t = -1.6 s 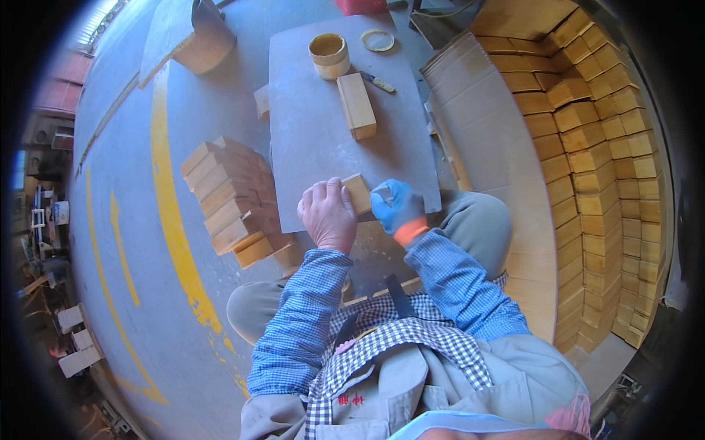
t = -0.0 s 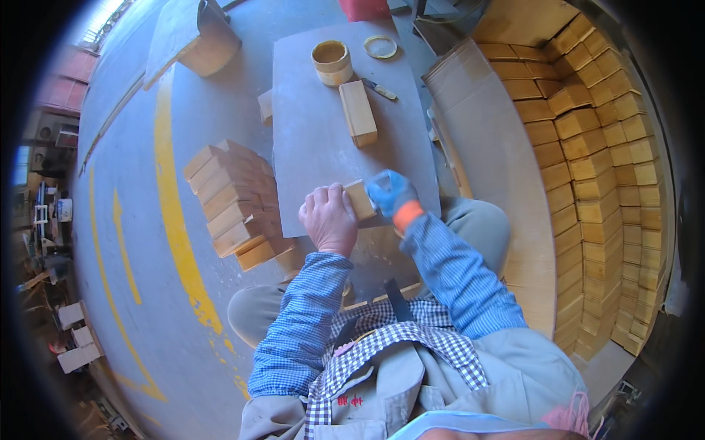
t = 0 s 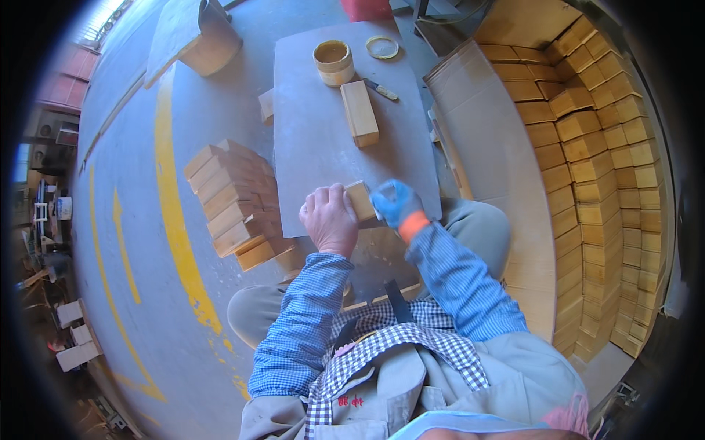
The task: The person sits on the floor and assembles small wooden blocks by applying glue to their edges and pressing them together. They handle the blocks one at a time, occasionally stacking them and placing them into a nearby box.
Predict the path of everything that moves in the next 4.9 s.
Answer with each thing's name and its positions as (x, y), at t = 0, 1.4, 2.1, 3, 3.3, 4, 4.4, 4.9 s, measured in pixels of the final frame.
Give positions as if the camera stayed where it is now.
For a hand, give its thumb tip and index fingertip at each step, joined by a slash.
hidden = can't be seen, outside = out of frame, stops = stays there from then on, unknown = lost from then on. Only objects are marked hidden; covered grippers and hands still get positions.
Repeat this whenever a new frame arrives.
wooden block: (354, 202) (253, 254) (243, 256) stops
wooden block: (359, 113) (359, 113) (359, 113) (347, 197) (353, 198) (359, 201) stops
folded piece of sandpaper: (380, 198) (262, 218) (406, 206) (398, 204) (392, 210) (353, 157) (367, 173) (366, 165)
left hand: (345, 194)/(341, 190) (252, 260)/(259, 251) (356, 149)/(320, 143) (362, 221)/(339, 197) (342, 200)/(328, 179) (347, 178)/(341, 168) (347, 178)/(342, 169) unknown
right hand: (368, 192)/(374, 196) (254, 223)/(258, 221) (398, 200)/(395, 195) (392, 199)/(392, 195) (383, 209)/(382, 207) (350, 160)/(358, 158) (362, 174)/(367, 173) (357, 167)/(365, 164)

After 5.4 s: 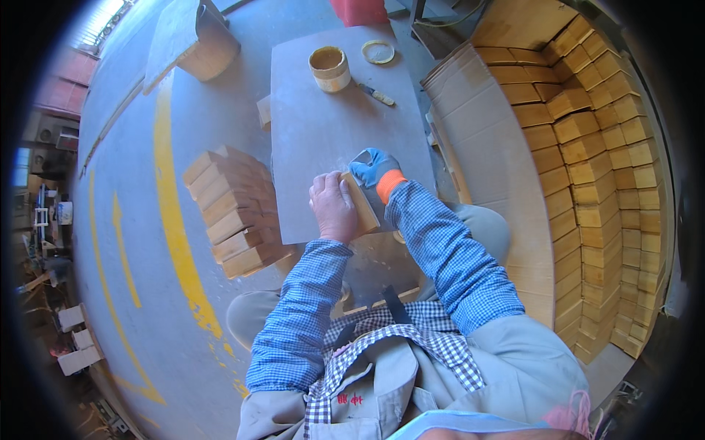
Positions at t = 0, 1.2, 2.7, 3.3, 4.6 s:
folded piece of sandpaper: (361, 161) (387, 202) (388, 209) (373, 176) (345, 162)
left hand: (343, 183)/(340, 174) (339, 203)/(322, 183) (347, 192)/(343, 189) (348, 192)/(343, 191) (339, 193)/(325, 176)
right hand: (350, 169)/(360, 167) (375, 198)/(376, 198) (372, 203)/(375, 205) (362, 180)/(367, 182) (341, 163)/(349, 161)

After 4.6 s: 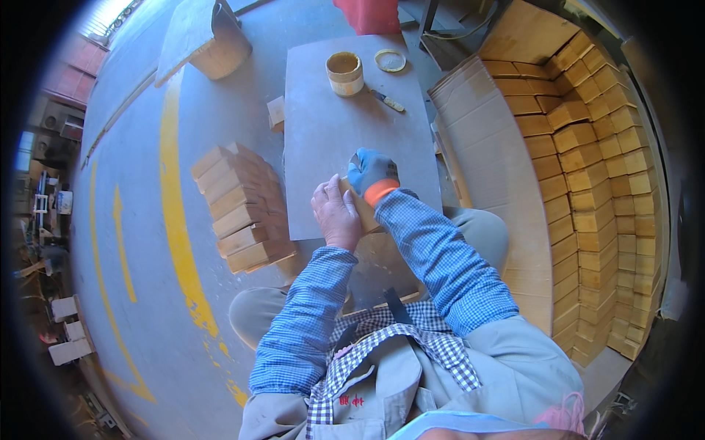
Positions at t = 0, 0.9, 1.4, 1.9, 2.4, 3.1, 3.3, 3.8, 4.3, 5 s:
folded piece of sandpaper: (355, 164) (371, 177) (362, 164) (363, 168) (389, 215) (372, 180) (376, 187) (390, 203) (387, 199) (384, 193)
left hand: (348, 193)/(334, 176) (345, 193)/(334, 178) (346, 194)/(335, 179) (345, 190)/(333, 176) (336, 210)/(315, 199) (354, 194)/(348, 190) (353, 193)/(347, 189) (353, 192)/(348, 188) (355, 193)/(350, 190) (355, 191)/(348, 184)
right hand: (351, 164)/(358, 163) (360, 181)/(368, 179) (350, 167)/(358, 165) (354, 170)/(361, 168) (380, 211)/(380, 210) (366, 179)/(371, 179) (371, 189)/(378, 188) (375, 200)/(379, 200) (375, 198)/(380, 199) (373, 193)/(378, 192)

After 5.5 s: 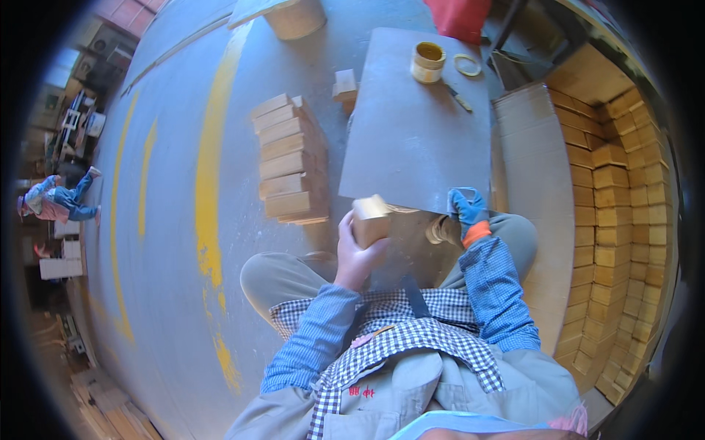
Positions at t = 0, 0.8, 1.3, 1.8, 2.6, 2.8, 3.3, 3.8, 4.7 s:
wooden block: (370, 220) (329, 225) (312, 226) stops
folded piece of sandpaper: (458, 199) (475, 204) (468, 197) (550, 309) (571, 380) (570, 374) (563, 378) (564, 379) (562, 401)
row of five wooden blocks: hidden hidden hidden (602, 365) (598, 358) (597, 353) (593, 356) (594, 360) (592, 377)
left hand: (384, 240)/(359, 211) (301, 233)/(314, 227) (345, 249)/(353, 253) (498, 213)/(499, 212) (578, 324)/(584, 297) (573, 319)/(583, 295) (568, 317)/(579, 294) (573, 332)/(583, 297) (569, 362)/(591, 313)
right hand: (451, 194)/(452, 193) (472, 199)/(472, 198) (455, 199)/(456, 191) (549, 310)/(549, 303) (574, 376)/(575, 374) (575, 369)/(576, 366) (569, 374)/(569, 371) (568, 376)/(567, 372) (562, 402)/(565, 400)

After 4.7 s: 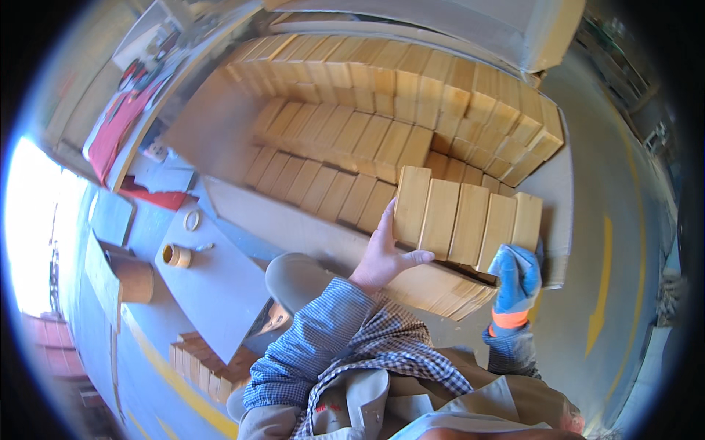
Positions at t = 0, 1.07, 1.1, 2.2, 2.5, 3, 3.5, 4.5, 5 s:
folded piece of sandpaper: (501, 261) (215, 289) (216, 287) (216, 274) (217, 273) (220, 277) (233, 263) (209, 269) (209, 269)
row of five wooden blocks: (468, 223) (204, 316) (205, 316) (204, 311) (205, 311) stops
putty knife with pale handle: (204, 247) (204, 247) (204, 247) (204, 247) (204, 247) (204, 247) (204, 247) (212, 263) (214, 272)
left hand: (432, 254)/(401, 197) (230, 339)/(211, 342) (231, 339)/(212, 342) (227, 337)/(208, 340) (227, 338)/(208, 340) (232, 337)/(211, 340) (255, 314)/(221, 298) (247, 298)/(232, 285) (246, 296)/(233, 285)
right hand: (504, 260)/(504, 254) (223, 281)/(223, 281) (225, 280)/(225, 280) (230, 261)/(227, 262) (230, 260)/(227, 261) (231, 266)/(228, 268) (236, 257)/(243, 256) (219, 259)/(211, 258) (228, 271)/(215, 272)

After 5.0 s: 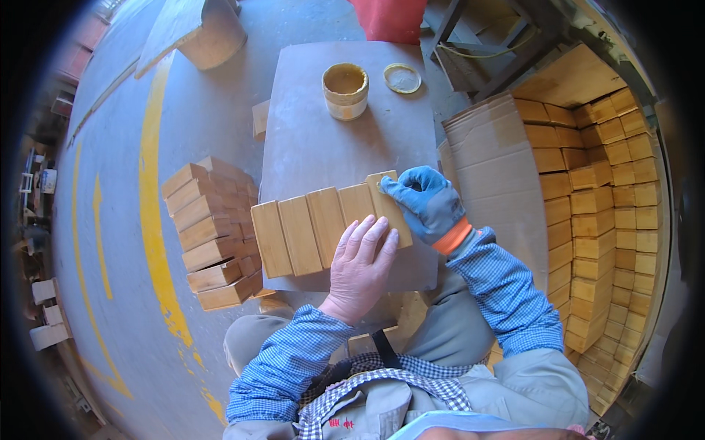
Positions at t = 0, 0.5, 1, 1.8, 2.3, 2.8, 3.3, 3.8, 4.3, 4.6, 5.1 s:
putty knife with pale handle: (384, 185) hidden hidden (396, 168) (376, 144) (393, 135) stops
left hand: (388, 256)/(394, 232) (387, 255)/(394, 232) (385, 254)/(394, 231) (388, 252)/(395, 231) (389, 254)/(396, 233) (365, 262)/(355, 238) (303, 260)/(270, 231) (299, 267)/(262, 224) (296, 266)/(261, 225) stops
right hand: (397, 202)/(383, 184) (390, 198)/(384, 184) (389, 198)/(385, 188) (399, 182)/(405, 151) (371, 158)/(389, 158) (420, 130)/(419, 126) (408, 214)/(405, 205) (421, 201)/(414, 202) (422, 203)/(413, 205) (422, 203)/(409, 209) (419, 208)/(406, 215)

